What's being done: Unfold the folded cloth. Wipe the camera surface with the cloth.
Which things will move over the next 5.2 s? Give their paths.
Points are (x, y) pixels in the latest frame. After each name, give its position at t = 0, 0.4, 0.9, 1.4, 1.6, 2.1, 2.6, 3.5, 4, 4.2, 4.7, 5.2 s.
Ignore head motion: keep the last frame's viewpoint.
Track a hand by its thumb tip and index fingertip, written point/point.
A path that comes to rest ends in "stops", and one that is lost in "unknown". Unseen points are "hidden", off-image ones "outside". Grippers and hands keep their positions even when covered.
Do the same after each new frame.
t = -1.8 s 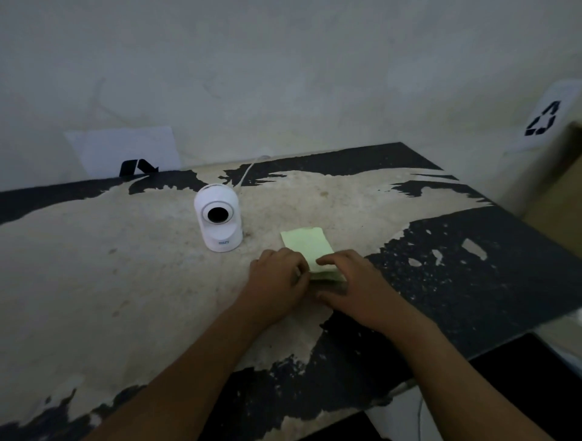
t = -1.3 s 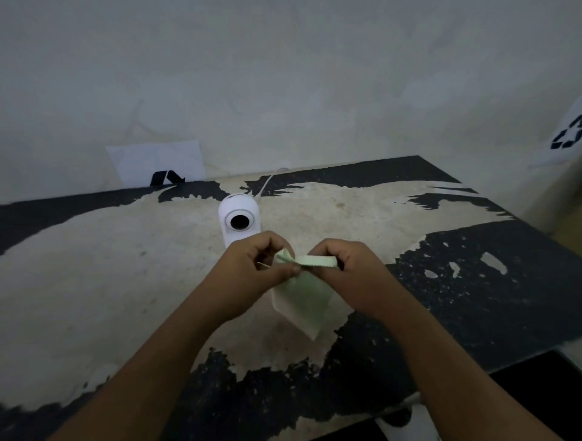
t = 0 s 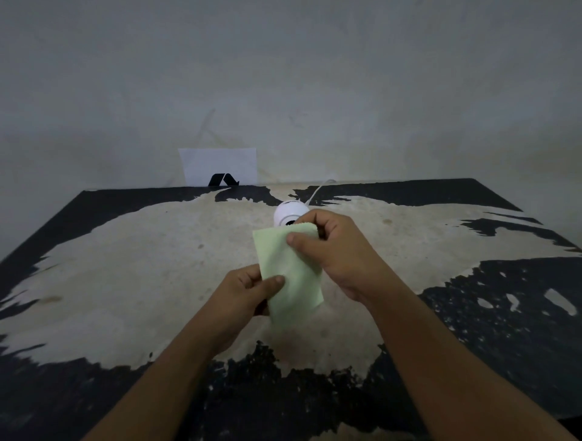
light green cloth: (289, 273) (280, 299) (291, 297) (336, 233) (325, 232) (303, 201) (303, 203) (311, 240) (300, 255) (279, 254) (266, 233) (274, 227)
left hand: (281, 276)/(291, 271) (258, 288)/(284, 285) (281, 274)/(299, 272) (286, 246)/(270, 225) (300, 261)/(276, 224) (299, 256)/(277, 222) (297, 256)/(275, 224) (297, 258)/(277, 226) (288, 242)/(281, 226) (268, 243)/(266, 246) (269, 231)/(270, 229) (284, 227)/(280, 211)
right hand: (287, 237)/(292, 238) (287, 289)/(285, 284) (300, 282)/(303, 255) (342, 226)/(341, 229) (329, 225)/(325, 229) (305, 196)/(303, 196) (304, 194)/(295, 202) (305, 235)/(300, 225) (309, 245)/(297, 239) (298, 238)/(297, 233) (302, 213)/(303, 203) (302, 214)/(305, 204)

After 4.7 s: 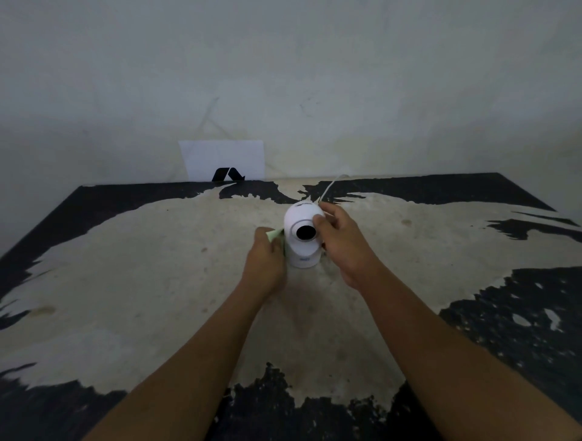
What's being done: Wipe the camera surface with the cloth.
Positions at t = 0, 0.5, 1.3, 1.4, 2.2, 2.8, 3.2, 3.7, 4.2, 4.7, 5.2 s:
light green cloth: (275, 236) (285, 231) (285, 230) (290, 216) (309, 219) (298, 200) hidden hidden hidden (332, 269) (308, 276)
left hand: (279, 236)/(280, 233) (295, 232)/(290, 213) (290, 231)/(296, 216) (294, 225)/(296, 210) (301, 202)/(305, 195) (311, 264)/(283, 226) (310, 260)/(283, 229) (307, 258)/(283, 230) (307, 255)/(287, 225) (307, 260)/(284, 234) (298, 263)/(295, 261)
right hand: (316, 217)/(316, 204) (315, 218)/(318, 205) (314, 217)/(318, 206) (315, 216)/(317, 206) (313, 217)/(318, 211) (298, 207)/(294, 200) (291, 211)/(300, 197) (278, 194)/(285, 203) (278, 211)/(292, 196) (325, 233)/(321, 247) (305, 253)/(300, 257)

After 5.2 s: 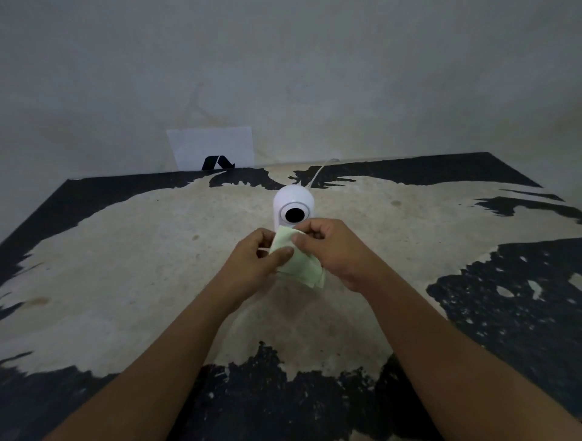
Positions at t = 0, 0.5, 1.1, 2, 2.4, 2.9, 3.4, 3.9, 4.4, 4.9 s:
light green cloth: (297, 257) (288, 233) (302, 244) (285, 235) (313, 241) (296, 247) (298, 243) (292, 249) (282, 252) (272, 252)
left hand: (287, 244)/(285, 244) (279, 222)/(272, 226) (302, 230)/(276, 208) (283, 223)/(276, 213) (312, 220)/(279, 213) (287, 238)/(272, 249) (281, 226)/(282, 227) (280, 193)/(284, 189) stops
right hand: (294, 235)/(289, 239) (294, 186)/(290, 186) (294, 187)/(294, 184) (294, 187)/(293, 183) (294, 187)/(293, 184) (295, 188)/(299, 182) (309, 244)/(317, 247) (295, 244)/(310, 214) (289, 247)/(309, 212) (280, 247)/(312, 220)

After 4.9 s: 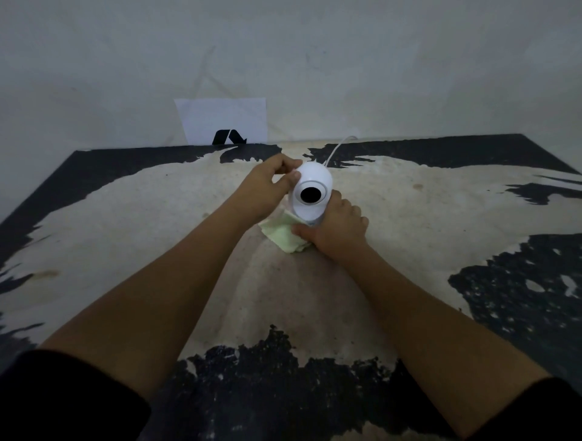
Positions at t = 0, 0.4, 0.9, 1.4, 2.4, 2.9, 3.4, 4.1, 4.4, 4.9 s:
light green cloth: (285, 233) (313, 229) (287, 225) (340, 205) (317, 188) (298, 212) (315, 191) (315, 199) (312, 187) (308, 217)
left hand: (298, 174)/(302, 170) (298, 173)/(302, 170) (297, 174)/(302, 169) (296, 172)/(302, 167) (313, 183)/(296, 174) (305, 197)/(297, 166) (320, 187)/(299, 173) (322, 193)/(299, 175) (311, 179)/(298, 177) (319, 203)/(296, 172)
right hand: (294, 229)/(328, 201) (319, 218)/(321, 201) (288, 219)/(328, 195) (347, 194)/(349, 202) (320, 162)/(313, 164) stops

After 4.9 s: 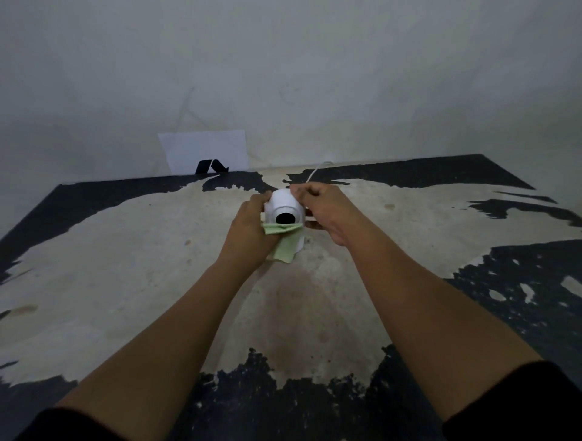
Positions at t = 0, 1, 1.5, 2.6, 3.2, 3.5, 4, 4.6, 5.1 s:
light green cloth: (285, 240) (303, 165) (282, 186) (270, 188) (273, 190) (266, 227) (265, 224) (260, 257) (296, 273)
left hand: (293, 226)/(271, 199) (275, 177)/(273, 165) (274, 191)/(265, 175) (275, 191)/(275, 172) (278, 165)/(291, 187) (254, 184)/(283, 206) (257, 187)/(283, 206) (242, 245)/(262, 242) (274, 271)/(282, 267)
right hand: (292, 187)/(287, 189) (311, 159)/(316, 164) (286, 175)/(275, 192) (296, 157)/(279, 176) (288, 185)/(310, 183) (291, 186)/(307, 186) (289, 183)/(299, 194) (291, 203)/(296, 206) (293, 297)/(294, 275)

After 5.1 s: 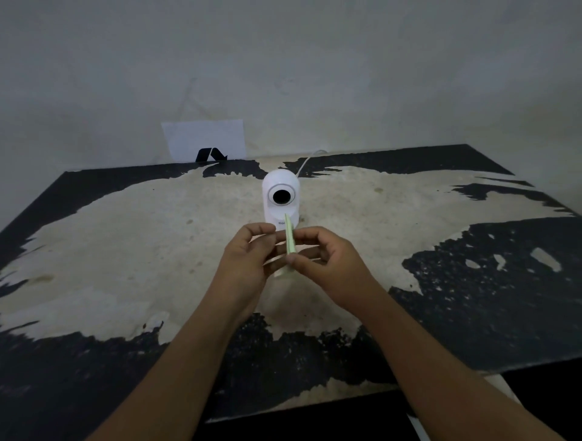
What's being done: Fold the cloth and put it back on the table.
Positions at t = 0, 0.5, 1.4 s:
light green cloth: (290, 238) (323, 248) (367, 267)
left hand: (271, 237)/(278, 232) (329, 261)/(326, 249) (278, 277)/(279, 268)
right hand: (287, 258)/(289, 240) (337, 240)/(320, 243) (345, 230)/(336, 235)

